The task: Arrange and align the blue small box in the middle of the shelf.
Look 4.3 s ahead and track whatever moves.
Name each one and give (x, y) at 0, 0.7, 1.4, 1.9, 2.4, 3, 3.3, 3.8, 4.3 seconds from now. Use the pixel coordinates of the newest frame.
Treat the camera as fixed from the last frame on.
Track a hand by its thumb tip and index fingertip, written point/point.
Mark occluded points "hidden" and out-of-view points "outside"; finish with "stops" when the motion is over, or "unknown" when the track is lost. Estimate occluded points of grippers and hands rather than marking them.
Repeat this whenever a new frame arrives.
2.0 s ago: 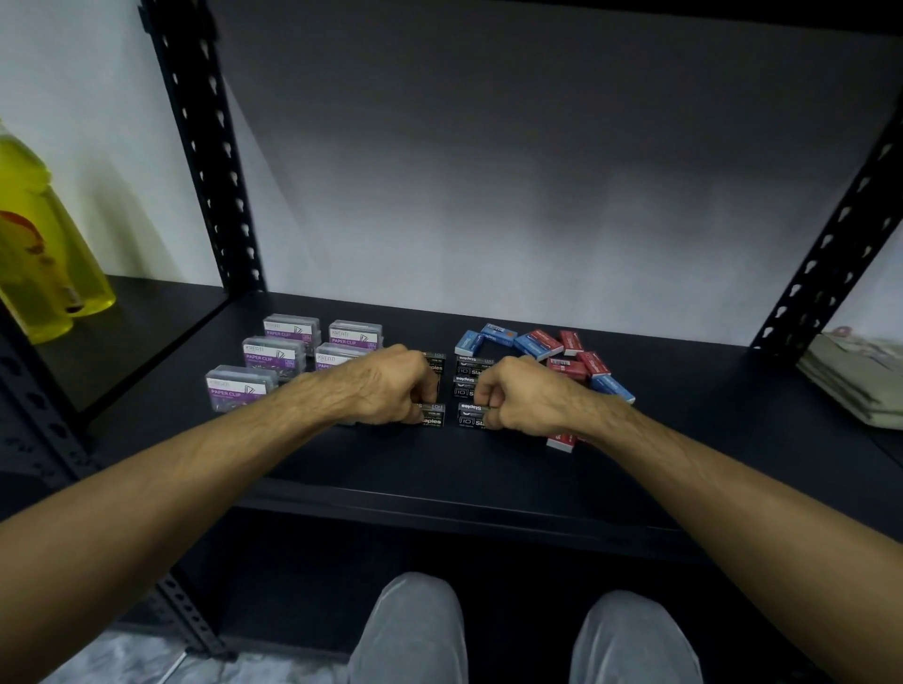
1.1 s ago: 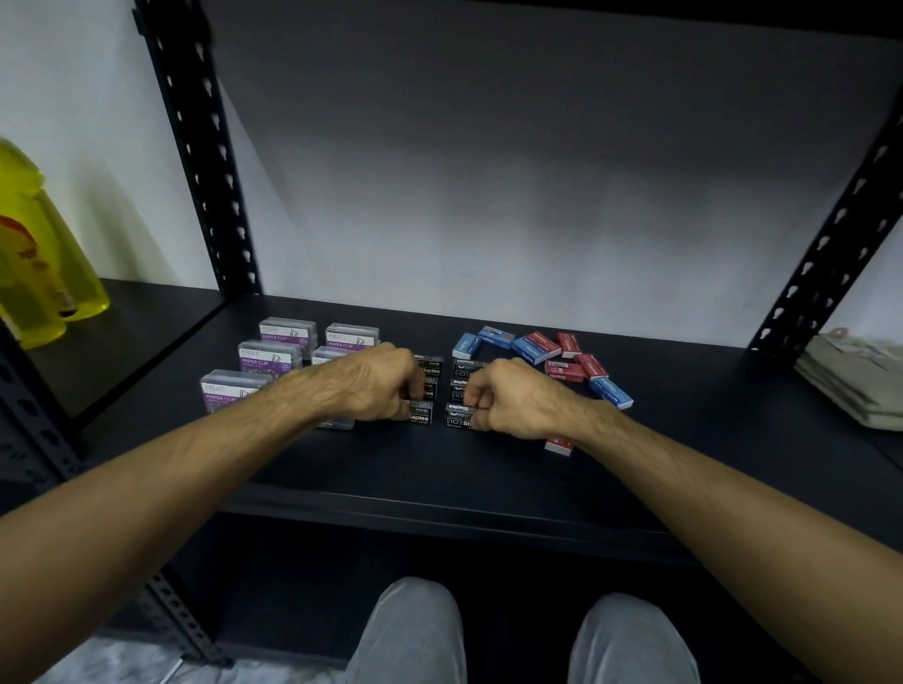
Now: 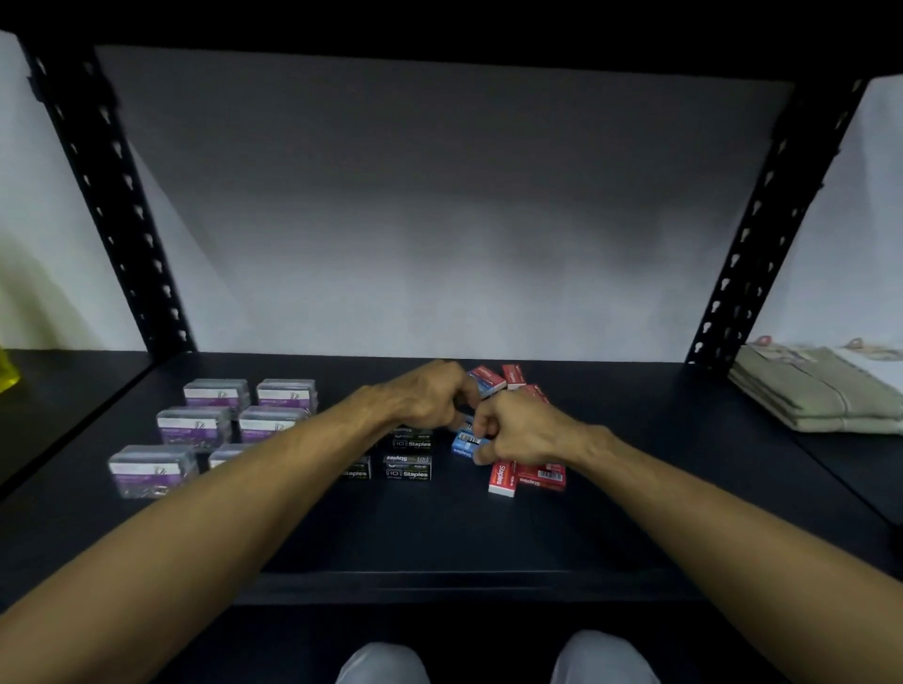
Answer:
blue staples box: (470, 446) (506, 431) (518, 423) (522, 413) (532, 410) (520, 400) (514, 418) stops
left hand: (468, 425)/(479, 415) (469, 429)/(484, 410) (469, 397)/(487, 392) (467, 417)/(477, 406) (470, 414)/(478, 402) (462, 413)/(470, 404) (460, 414)/(470, 406) (467, 415)/(478, 404) (466, 413)/(477, 403)
right hand: (471, 458)/(476, 438) (517, 435)/(513, 435) (523, 422)/(519, 415) (526, 409)/(521, 401) (533, 402)/(521, 395) (524, 410)/(525, 399) (518, 424)/(515, 416) (519, 409)/(510, 398) (520, 411)/(507, 402)

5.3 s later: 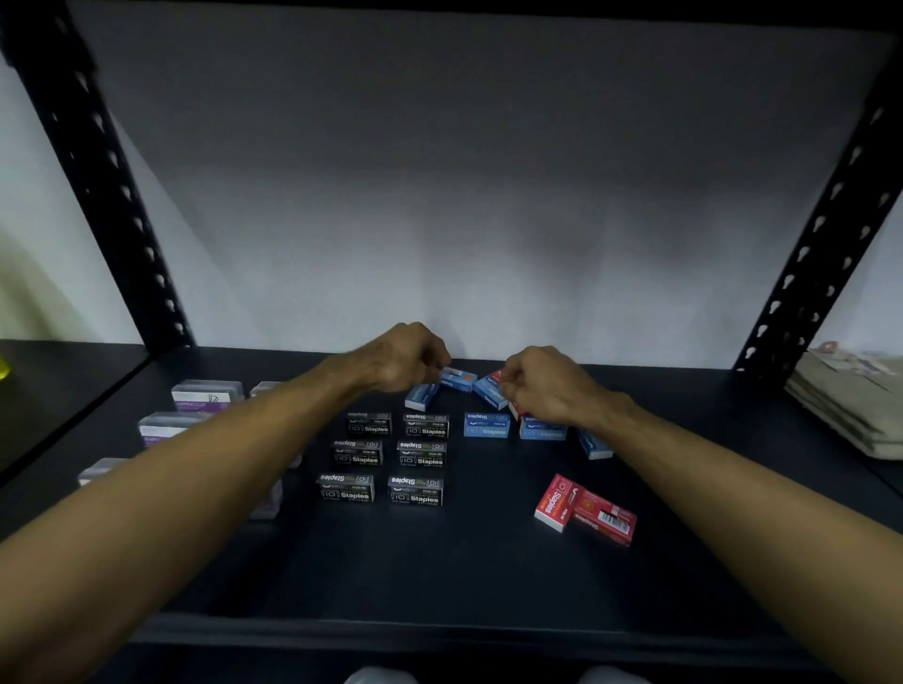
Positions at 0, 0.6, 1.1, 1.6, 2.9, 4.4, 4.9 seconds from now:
blue staples box: (459, 378) (456, 382) (462, 371) (502, 433) (497, 448) (494, 447) (487, 447)
blue staples box: (490, 392) (484, 389) (518, 379) (559, 440) (559, 459) (548, 452) (551, 453)
left hand: (437, 374)/(446, 365) (454, 387)/(455, 376) (457, 354)/(460, 371) (486, 432)/(501, 425) (495, 453)/(513, 430) (488, 451)/(499, 431) (467, 398)/(463, 391)
right hand: (502, 382)/(502, 378) (487, 396)/(493, 387) (523, 385)/(525, 371) (566, 441)/(562, 428) (564, 464)/(556, 445) (551, 454)/(542, 434) (572, 416)/(564, 405)

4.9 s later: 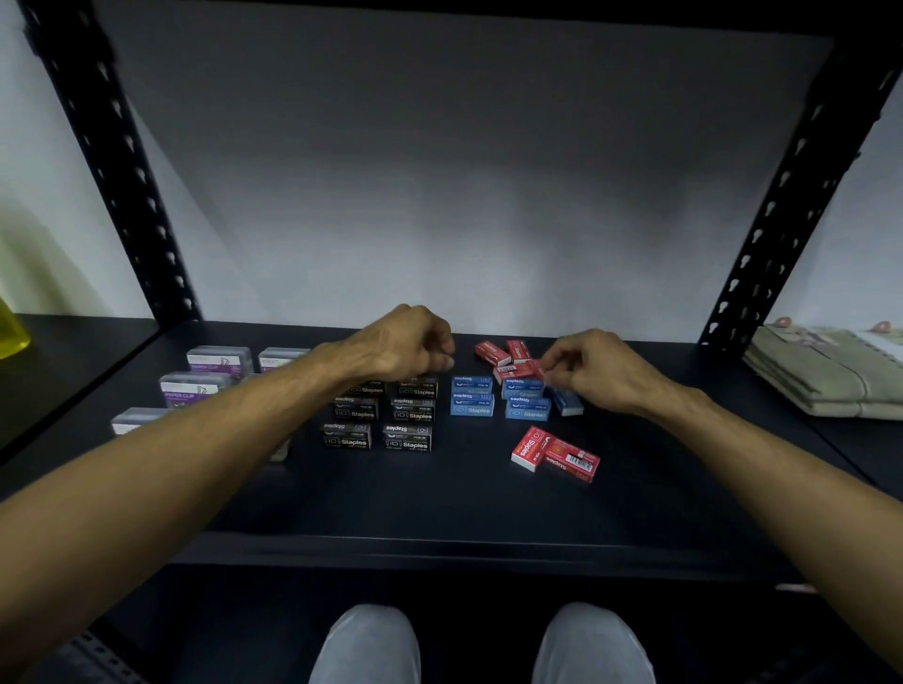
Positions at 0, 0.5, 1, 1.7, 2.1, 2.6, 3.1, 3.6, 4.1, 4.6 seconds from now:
blue staples box: (407, 363) (407, 363) (418, 361) (433, 345) (463, 370) (484, 425) (483, 423) (473, 418) (471, 412) (462, 429)
blue staples box: (567, 402) (567, 402) (564, 391) (583, 380) (577, 390) (569, 413) (577, 425) (574, 421) (559, 398) (510, 416)
left hand: (453, 359)/(450, 354) (410, 338)/(411, 342) (419, 370)/(409, 362) (417, 354)/(432, 343) (440, 378)/(460, 366) (474, 425)/(483, 409) (471, 426)/(483, 408) (473, 410)/(488, 399) (472, 408)/(485, 395) (467, 425)/(482, 406)
right hand: (546, 375)/(539, 366) (565, 379)/(571, 381) (566, 399)/(575, 391) (592, 389)/(588, 371) (583, 397)/(578, 378) (579, 416)/(567, 397) (586, 434)/(583, 421) (570, 418)/(565, 404) (557, 408)/(559, 397) (514, 427)/(512, 414)

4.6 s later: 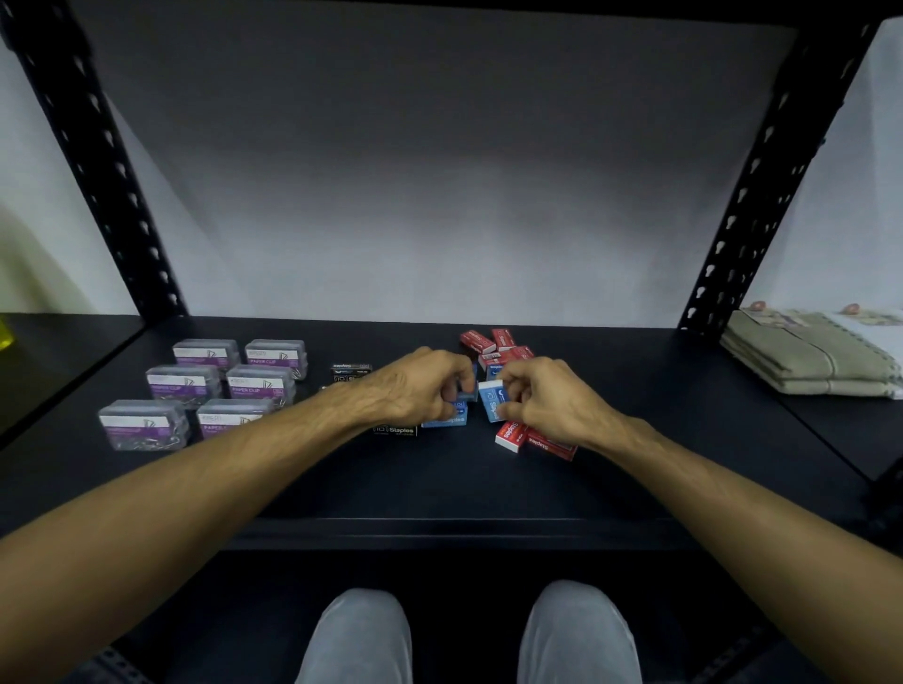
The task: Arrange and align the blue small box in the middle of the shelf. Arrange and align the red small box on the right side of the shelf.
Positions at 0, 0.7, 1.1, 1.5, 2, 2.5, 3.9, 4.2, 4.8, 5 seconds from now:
blue staples box: (494, 401) (525, 423) stops
red staples box: (477, 341) (477, 341) (477, 341) (477, 341) (477, 341) (477, 346) (583, 380) (578, 380) (590, 380) (593, 375)
red staples box: (502, 338) (502, 338) (502, 338) (502, 338) (502, 338) (501, 335) (625, 389) (627, 390) (638, 379) (641, 376)
red staples box: (512, 436) (552, 448) stops
red staples box: (553, 446) (598, 464) stops
left hand: (452, 409)/(466, 392) (460, 414)/(472, 398) (466, 414)/(477, 397) (479, 387)/(477, 380) (470, 335)/(476, 324) (470, 352)/(472, 340) (585, 389)/(600, 366) (582, 386)/(593, 373) (589, 384)/(598, 371) (593, 381)/(603, 367)
right hand: (497, 410)/(495, 398) (533, 426)/(536, 429) (522, 423)/(513, 419) (519, 407)/(518, 403) (513, 333)/(525, 344) (497, 338)/(513, 342) (635, 399)/(619, 381) (637, 402)/(622, 380) (645, 382)/(633, 374) (649, 379)/(636, 370)

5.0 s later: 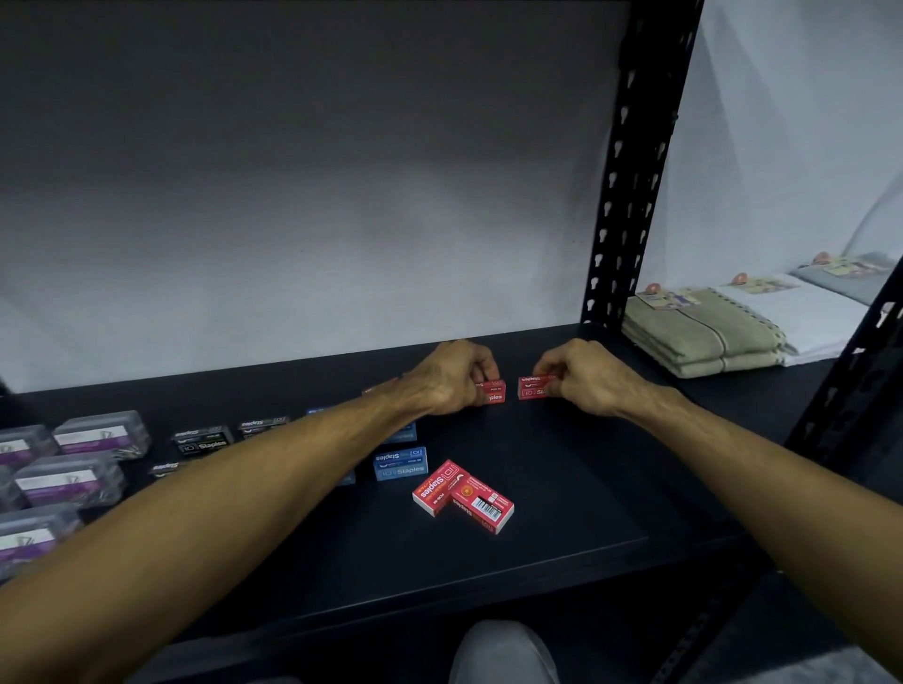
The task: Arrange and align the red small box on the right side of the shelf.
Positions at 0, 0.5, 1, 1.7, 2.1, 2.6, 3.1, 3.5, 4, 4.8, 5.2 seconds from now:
red staples box: (383, 391) (383, 391) (383, 391) (382, 386) (364, 362) (450, 387) (486, 430) (494, 433) (495, 418) (491, 421) (488, 424)
red staples box: (413, 386) (413, 386) (413, 386) (419, 381) (423, 340) (520, 386) (544, 420) (547, 421) (554, 418) (545, 414) (544, 412)
left hand: (486, 399)/(495, 383) (471, 384)/(471, 357) (383, 384)/(386, 373) (379, 400)/(384, 385) (368, 358)/(370, 361) (439, 373)/(451, 381) (477, 414)/(485, 412) (494, 434)/(502, 415) (494, 419)/(500, 393) (491, 423)/(496, 405) (496, 407)/(492, 382)
right hand: (545, 387)/(533, 379) (540, 385)/(530, 355) (450, 357)/(454, 353) (411, 389)/(436, 379) (423, 350)/(438, 345) (527, 402)/(524, 385) (552, 436)/(546, 410) (563, 431)/(547, 412) (567, 426)/(554, 417) (559, 417)/(542, 409) (556, 410)/(546, 376)

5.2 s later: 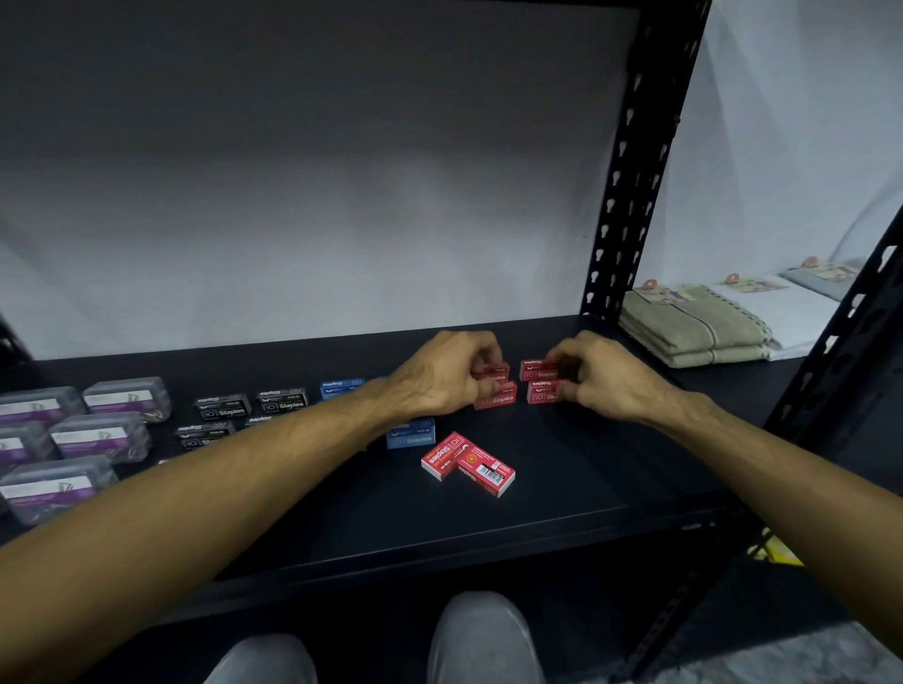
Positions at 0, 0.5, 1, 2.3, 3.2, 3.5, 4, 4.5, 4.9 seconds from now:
red staples box: (446, 456) (446, 456) (448, 453) (488, 437) (492, 436) (497, 437) (499, 427) (504, 429) (510, 423)
red staples box: (485, 470) (485, 470) (504, 464) (559, 446) (563, 450) (567, 450) (567, 442) (568, 430) (563, 420)
left hand: (501, 385)/(497, 361) (460, 452)/(466, 423) (462, 465)/(468, 426) (491, 447)/(499, 423) (494, 446)/(504, 424) (498, 449)/(506, 432) (506, 437)/(522, 409) (503, 436)/(512, 413) (509, 428)/(519, 405)
right hand: (555, 390)/(547, 360) (480, 445)/(493, 441) (503, 480)/(513, 461) (566, 464)/(566, 450) (571, 472)/(574, 444) (573, 466)/(577, 457) (573, 456)/(575, 451) (575, 444)/(579, 438) (569, 429)/(566, 422)

